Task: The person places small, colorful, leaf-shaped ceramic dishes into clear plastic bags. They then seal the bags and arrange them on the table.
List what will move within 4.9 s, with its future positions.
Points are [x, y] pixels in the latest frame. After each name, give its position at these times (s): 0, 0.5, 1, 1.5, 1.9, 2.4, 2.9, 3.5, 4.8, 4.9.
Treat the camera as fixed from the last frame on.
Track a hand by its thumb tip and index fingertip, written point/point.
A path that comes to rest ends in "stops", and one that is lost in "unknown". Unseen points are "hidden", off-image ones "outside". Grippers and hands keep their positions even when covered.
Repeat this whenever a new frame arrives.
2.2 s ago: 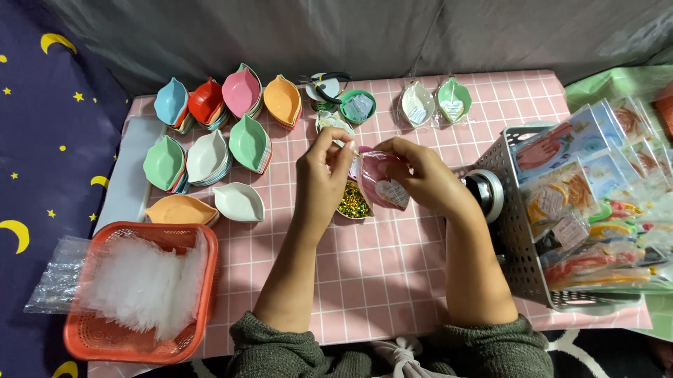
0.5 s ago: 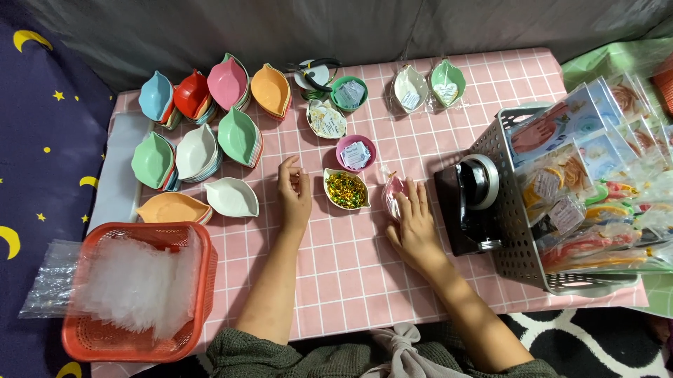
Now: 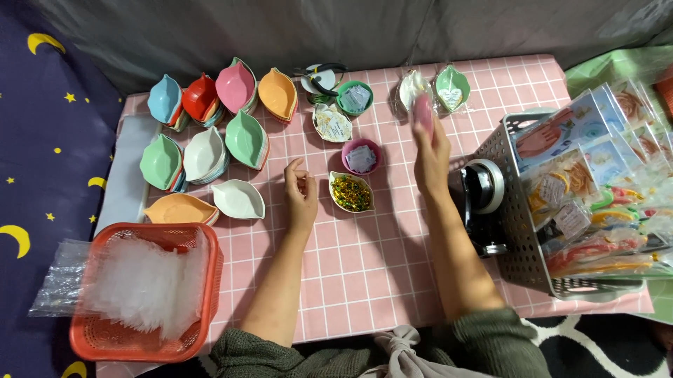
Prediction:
bagged pink leaf dish: [423, 111] [395, 81] [406, 88] [407, 94] stops
bagged white leaf dish: [411, 89] [422, 92] [451, 92] [453, 89] [449, 87] stops
left hand: [309, 177]/[301, 161] [309, 178]/[302, 159] [309, 179]/[300, 160] [309, 179]/[300, 160] [309, 178]/[300, 160] [308, 179]/[305, 171] [215, 309]/[178, 316] [185, 305]/[193, 310] [157, 308]/[150, 315] [165, 311]/[157, 312]
right hand: [409, 120]/[415, 97] [385, 99]/[392, 77] [394, 113]/[402, 90] [423, 83]/[431, 82] [422, 86]/[427, 83] [412, 115]/[419, 109] [415, 117]/[418, 115] [414, 119]/[418, 117] [371, 93]/[372, 91] [350, 103]/[348, 103]

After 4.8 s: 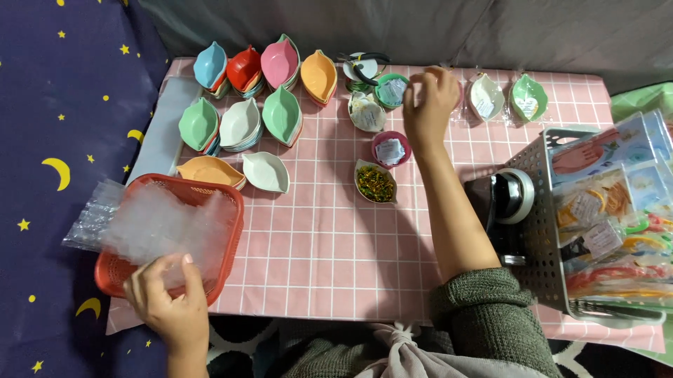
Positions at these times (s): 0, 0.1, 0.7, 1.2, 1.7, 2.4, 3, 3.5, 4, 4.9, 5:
orange leaf dish: [210, 171] [210, 171] [210, 171] [207, 175] [240, 130] [412, 107] [460, 96] [420, 121] [406, 132] [362, 115] [362, 115]
clear plastic bag: hidden hidden hidden hidden hidden [361, 175] [391, 161] [393, 155] [395, 148] [355, 135] [354, 135]
stack of clear plastic bags: [158, 229] [153, 228] [133, 249] [131, 249] [147, 234] [167, 225] stops
left hand: [180, 255]/[173, 260] [187, 259]/[180, 259] [172, 285]/[163, 284] [172, 285]/[163, 284] [165, 283]/[164, 281] [335, 170]/[347, 173] [379, 148]/[385, 156] [394, 155]/[393, 151] [396, 150]/[397, 120] [356, 119]/[357, 112] [355, 118]/[356, 112]
right hand: [412, 84]/[413, 82] [389, 91]/[387, 91] [262, 165]/[260, 161] [234, 171]/[244, 172] [274, 133]/[273, 135] [415, 93]/[411, 89] [473, 106]/[505, 55] [452, 98]/[444, 84] [424, 105]/[418, 95] [396, 150]/[396, 143] [396, 148]/[398, 143]

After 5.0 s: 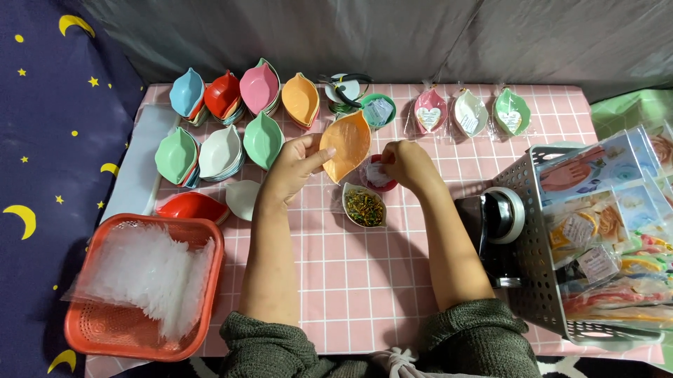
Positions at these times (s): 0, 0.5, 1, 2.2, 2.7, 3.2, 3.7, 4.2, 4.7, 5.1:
orange leaf dish: [345, 146] [350, 148] [367, 159] [373, 168] [379, 171] [367, 174] [361, 176] [374, 165] [387, 178] [390, 182]
clear plastic bag: [339, 165] [341, 166] [358, 174] [365, 180] [373, 180] [369, 170] [362, 166] [374, 158] [386, 169] [390, 172]
small white paper label: [377, 165] [406, 128] [393, 132] [375, 162] [376, 165] [364, 175] [360, 178] [378, 169] [390, 181] [392, 184]
left hand: [338, 148]/[339, 140] [343, 150]/[344, 140] [364, 159]/[364, 147] [371, 158]/[373, 152] [365, 140]/[374, 137] [351, 132]/[366, 128] [334, 127]/[353, 120] [330, 126]/[348, 118] [364, 139]/[374, 134] [356, 148]/[353, 135]
right hand: [383, 169]/[384, 164] [417, 130]/[406, 123] [411, 126]/[400, 125] [385, 144]/[384, 141] [391, 141]/[387, 131] [387, 154]/[388, 142] [393, 136]/[411, 101] [398, 125]/[397, 127] [391, 143]/[399, 120] [387, 145]/[400, 147]

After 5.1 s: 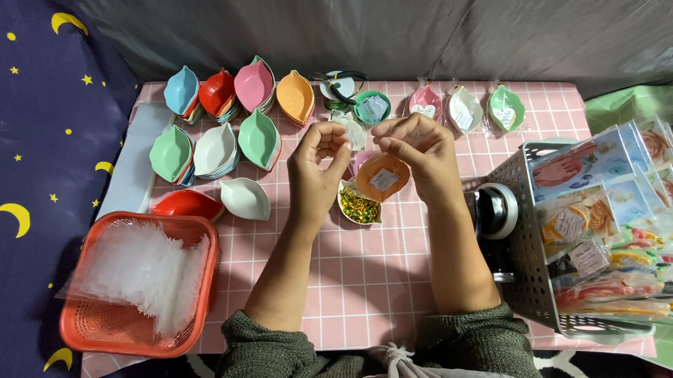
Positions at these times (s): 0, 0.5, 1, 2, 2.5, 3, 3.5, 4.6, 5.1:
orange leaf dish: [382, 177] [372, 180] [373, 185] [361, 188] [363, 186] [362, 186] stops
clear plastic bag: [382, 168] [370, 171] [372, 176] [361, 182] stops
small white paper label: [384, 180] [372, 183] [372, 189] [357, 192] [360, 190] [359, 191] [359, 188] [356, 187] [353, 186]
left hand: [348, 144]/[345, 131] [342, 141]/[345, 141] [352, 151]/[353, 135] [336, 149]/[339, 149] [342, 152]/[345, 150] [345, 155]/[344, 152] [335, 148]/[336, 154] [341, 151]/[344, 147] [335, 147]/[337, 151]
right hand: [378, 141]/[391, 143] [365, 153]/[380, 151] [371, 149]/[389, 142] [351, 156]/[344, 149] [352, 153]/[345, 146] [357, 147]/[348, 134] [345, 153]/[342, 149] [354, 143]/[337, 137] [351, 147]/[342, 147]

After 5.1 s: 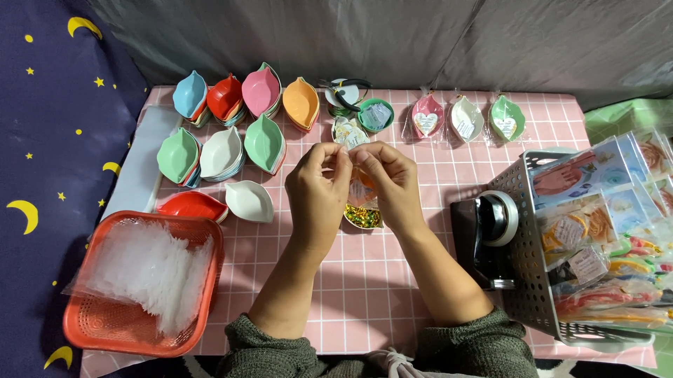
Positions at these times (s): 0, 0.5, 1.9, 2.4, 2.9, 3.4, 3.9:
orange leaf dish: [362, 188] [367, 186] [366, 192] [368, 187] [368, 200] stops
left hand: [341, 151]/[342, 156] [353, 157]/[352, 154] [350, 152]/[351, 154] [355, 154]/[356, 152] [352, 154]/[355, 156] [352, 156]/[355, 161] [355, 158]/[357, 154]
right hand: [356, 151]/[347, 152] [360, 149]/[348, 149] [360, 158]/[355, 151] [367, 158]/[364, 154] [364, 158]/[358, 161] [361, 162]/[354, 163] [360, 164]/[352, 159]

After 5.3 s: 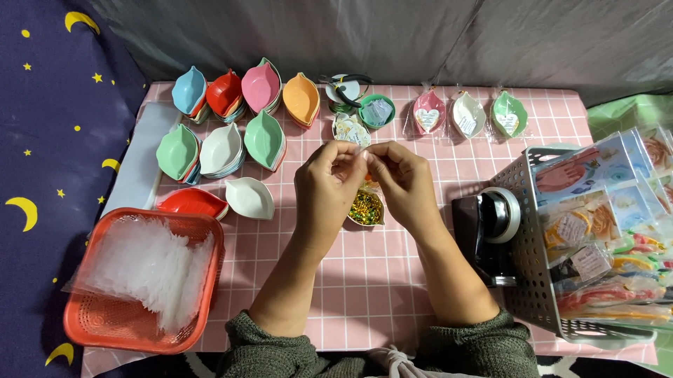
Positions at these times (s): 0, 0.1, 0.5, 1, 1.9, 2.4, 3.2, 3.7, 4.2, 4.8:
orange leaf dish: [369, 177] [367, 178] [366, 180] [356, 184] [357, 178] [355, 191] [332, 207] [328, 208] [332, 214] [346, 233]
clear plastic bag: [368, 175] [367, 175] [366, 178] [356, 180] [359, 173] [356, 188] [330, 202] [327, 204] [332, 211] [347, 227]
small white paper label: hidden hidden hidden hidden hidden hidden [340, 218] [335, 221] [337, 227] [349, 246]
gold twist tie: hidden hidden hidden hidden hidden hidden hidden [370, 198] [371, 191] [355, 200]
left hand: [361, 153]/[358, 154] [357, 151]/[358, 152] [360, 155]/[359, 154] [345, 150]/[348, 152] [364, 159]/[380, 145] [363, 163]/[373, 162] [324, 175]/[335, 173] [320, 176]/[329, 177] [329, 184]/[334, 184] [345, 200]/[348, 200]
right hand: [362, 155]/[356, 154] [362, 155]/[356, 152] [361, 157]/[357, 152] [361, 163]/[360, 158] [361, 160]/[366, 158] [363, 159]/[366, 153] [379, 206]/[374, 201] [377, 207]/[376, 203] [377, 189]/[374, 185] [356, 211]/[352, 190]

